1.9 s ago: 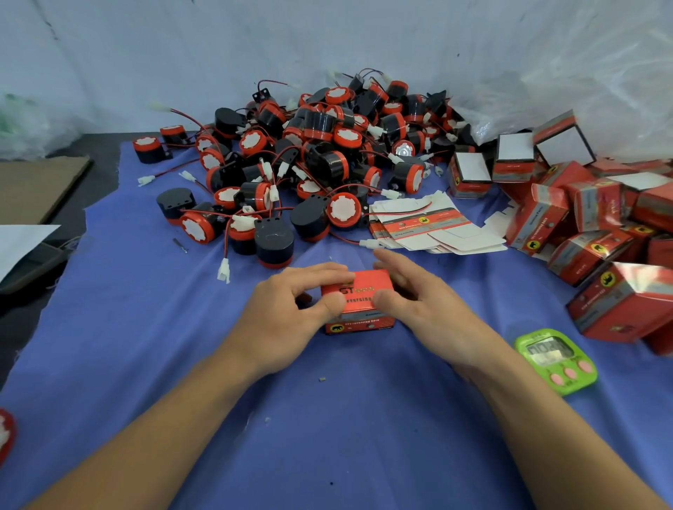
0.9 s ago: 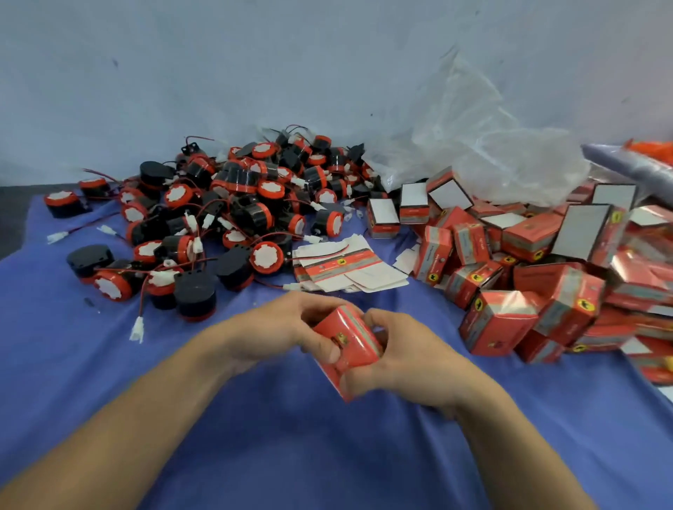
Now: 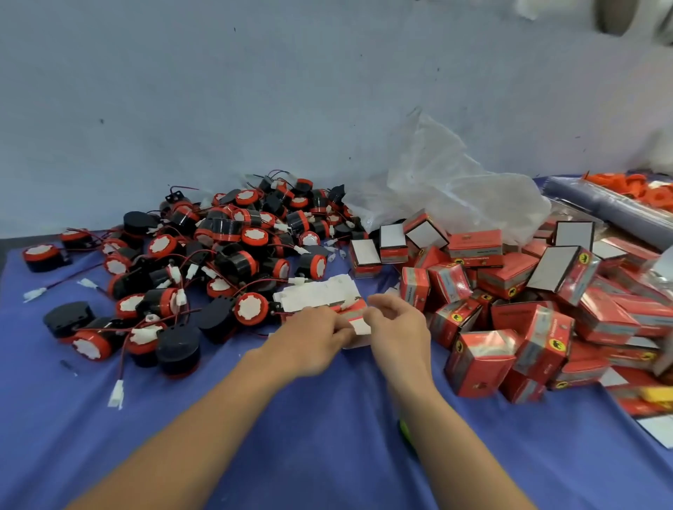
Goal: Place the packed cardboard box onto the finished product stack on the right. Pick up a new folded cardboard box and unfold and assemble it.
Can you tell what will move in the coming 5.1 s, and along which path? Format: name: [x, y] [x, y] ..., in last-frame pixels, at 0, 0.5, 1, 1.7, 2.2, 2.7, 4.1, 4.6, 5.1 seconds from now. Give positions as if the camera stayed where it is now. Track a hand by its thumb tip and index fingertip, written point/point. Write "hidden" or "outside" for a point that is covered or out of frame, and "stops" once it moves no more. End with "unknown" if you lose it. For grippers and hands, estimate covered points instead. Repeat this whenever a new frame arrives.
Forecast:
red and white folding cardboard box: [326, 306] [327, 319] [272, 327] [267, 342] [254, 336] [261, 334] [261, 345] [273, 332] [293, 326]
left hand: [349, 328]/[342, 348] [336, 364]/[348, 346] [239, 312]/[248, 301] [264, 321]/[264, 331] [235, 302]/[239, 312] [250, 319]/[274, 313] [258, 336]/[281, 309] [260, 338]/[291, 296] [303, 346]/[301, 289]
right hand: [369, 310]/[363, 302] [358, 339]/[342, 321] [313, 338]/[296, 328] [257, 368]/[250, 338] [265, 360]/[278, 358] [267, 358]/[288, 344] [241, 408]/[251, 301] [265, 382]/[281, 286] [266, 357]/[296, 307]

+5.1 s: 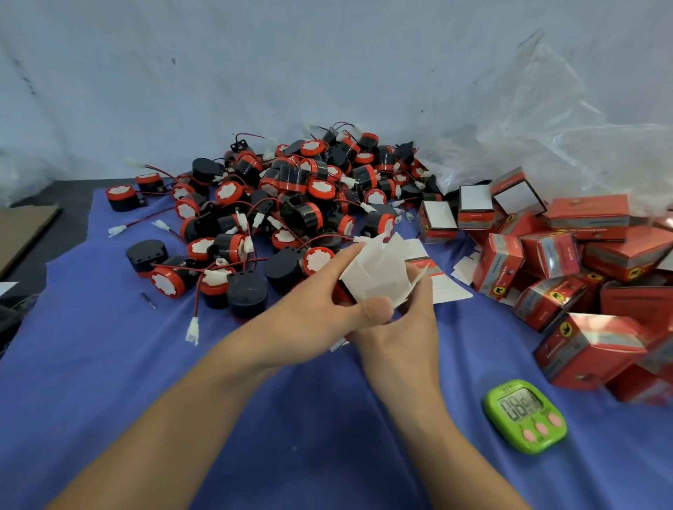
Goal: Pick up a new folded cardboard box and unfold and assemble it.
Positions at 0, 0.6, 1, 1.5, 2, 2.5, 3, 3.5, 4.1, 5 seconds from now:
red and white folding cardboard box: [376, 282] [341, 298] [332, 315] [342, 325] [314, 313] [331, 312] [336, 323] [344, 337] [330, 332] [323, 339]
left hand: [391, 304]/[388, 242] [339, 278]/[364, 264] [317, 277]/[340, 255] [317, 314]/[332, 304] [291, 309]/[282, 271] [299, 305]/[305, 266] [308, 298]/[322, 276] [327, 337]/[351, 305] [323, 330]/[340, 313] [300, 301]/[313, 281]
right hand: [344, 311]/[380, 262] [354, 304]/[350, 289] [356, 300]/[352, 317] [368, 293]/[376, 338] [345, 304]/[356, 243] [358, 293]/[356, 303] [354, 319]/[339, 294] [360, 328]/[346, 295] [344, 331]/[331, 306] [334, 323]/[324, 304]

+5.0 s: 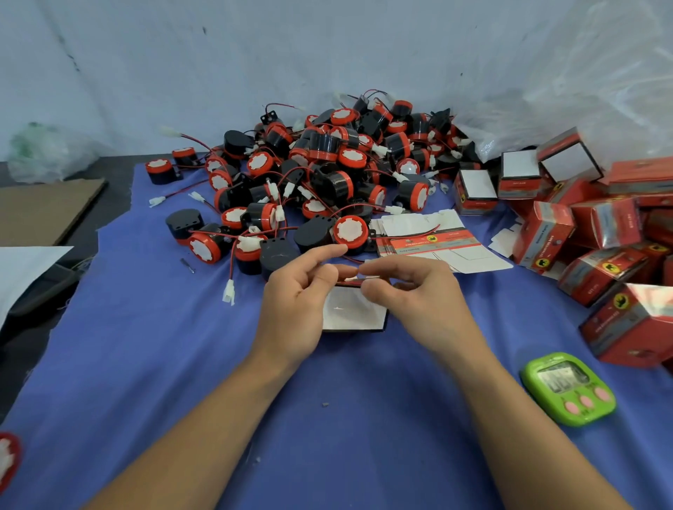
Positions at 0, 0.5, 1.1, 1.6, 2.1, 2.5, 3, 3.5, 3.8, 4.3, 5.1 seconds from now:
red and white folding cardboard box: [353, 303] [351, 307] [350, 295] [353, 273] [347, 274] [349, 273] [349, 272] [345, 272] [346, 270] [346, 270] [351, 264]
left hand: [331, 266]/[345, 246] [339, 308]/[365, 259] [357, 289]/[373, 264] [344, 303]/[351, 295] [355, 300]/[356, 279] [348, 309]/[347, 286] [353, 305]/[360, 286] [350, 310]/[345, 287] [353, 308]/[349, 292] [352, 304]/[347, 300] [361, 266]/[370, 245]
right hand: [365, 288]/[355, 268] [363, 300]/[344, 271] [369, 309]/[343, 274] [370, 299]/[366, 262] [374, 302]/[361, 272] [378, 297]/[363, 274] [376, 300]/[361, 273] [376, 294]/[368, 273] [375, 292]/[370, 273] [368, 291]/[362, 259] [376, 280]/[372, 257]

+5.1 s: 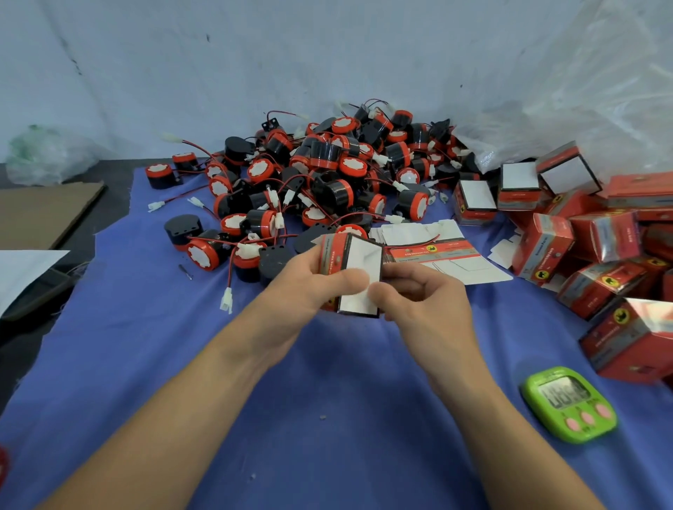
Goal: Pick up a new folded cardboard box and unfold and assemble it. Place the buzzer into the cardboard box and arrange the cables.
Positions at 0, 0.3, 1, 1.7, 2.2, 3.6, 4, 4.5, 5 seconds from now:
red and white folding cardboard box: [351, 274] [357, 293] [365, 289] [336, 248] [337, 294] [350, 307] [351, 312] [352, 306] [359, 309]
red and black buzzer with cable: [351, 231] [351, 231] [351, 231] [351, 231] [351, 231] [367, 239] [351, 301] [350, 308] [343, 307]
left hand: [361, 276]/[370, 255] [353, 296]/[376, 270] [362, 281]/[358, 261] [344, 283]/[349, 264] [358, 323]/[367, 305] [307, 257]/[308, 295] [330, 267]/[348, 286] [335, 279]/[351, 256] [343, 302]/[334, 241]
right hand: [375, 290]/[372, 268] [359, 301]/[354, 261] [376, 316]/[363, 258] [394, 271]/[388, 257] [374, 316]/[356, 286] [374, 260]/[369, 204] [355, 324]/[331, 285] [373, 323]/[353, 309] [410, 277]/[396, 230]

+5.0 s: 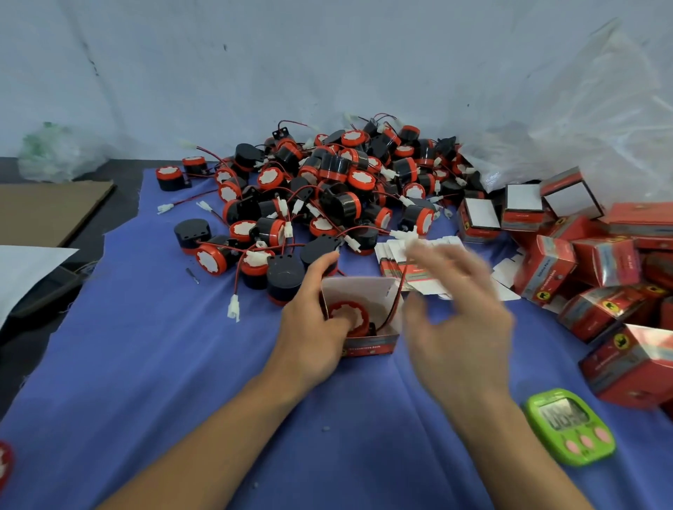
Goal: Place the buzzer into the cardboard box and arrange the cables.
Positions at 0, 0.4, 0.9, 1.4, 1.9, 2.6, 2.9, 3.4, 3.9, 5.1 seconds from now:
left hand: [349, 314]/[343, 254] [345, 311]/[352, 271] [353, 309]/[344, 252] [348, 311]/[359, 273] [350, 310]/[360, 274] [352, 310]/[362, 278] [357, 312]/[365, 280] [357, 309]/[365, 280] [362, 298]/[360, 292] [352, 312]/[364, 302]
right hand: [417, 294]/[406, 248] [392, 273]/[419, 228] [396, 288]/[415, 280] [394, 296]/[401, 292] [381, 304]/[372, 310] [378, 310]/[384, 300] [388, 309]/[383, 329] [396, 315]/[375, 294] [383, 308]/[366, 294] [373, 320]/[368, 294]

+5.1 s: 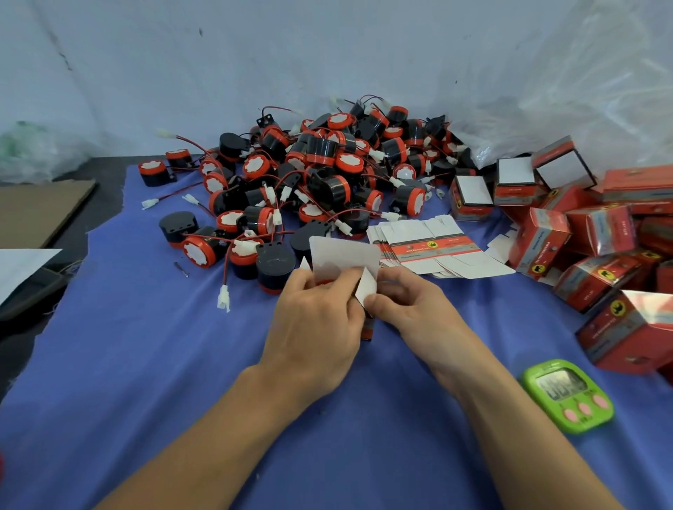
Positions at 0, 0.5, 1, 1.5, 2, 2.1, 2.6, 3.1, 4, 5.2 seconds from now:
red and white folding cardboard box: [353, 291] [347, 302] [362, 302] [363, 306] [363, 309] [363, 310] [367, 318] stops
red and black buzzer with cable: hidden [335, 293] [350, 297] [352, 300] [359, 305] [360, 306] hidden hidden hidden hidden
left hand: [345, 294]/[356, 283] [315, 266]/[340, 248] [331, 276]/[356, 263] [337, 272]/[355, 264] [355, 292]/[352, 255] [352, 294]/[348, 253] [340, 324]/[373, 289] [352, 326]/[370, 287] [351, 297]/[370, 287] [337, 298]/[365, 290]
right hand: [366, 301]/[360, 276] [369, 311]/[352, 276] [367, 291]/[355, 267] [368, 280]/[357, 267] [369, 276]/[357, 268] [375, 287]/[355, 274] [404, 320]/[371, 301] [378, 338]/[373, 301] [382, 318]/[375, 298] [386, 313]/[376, 298]

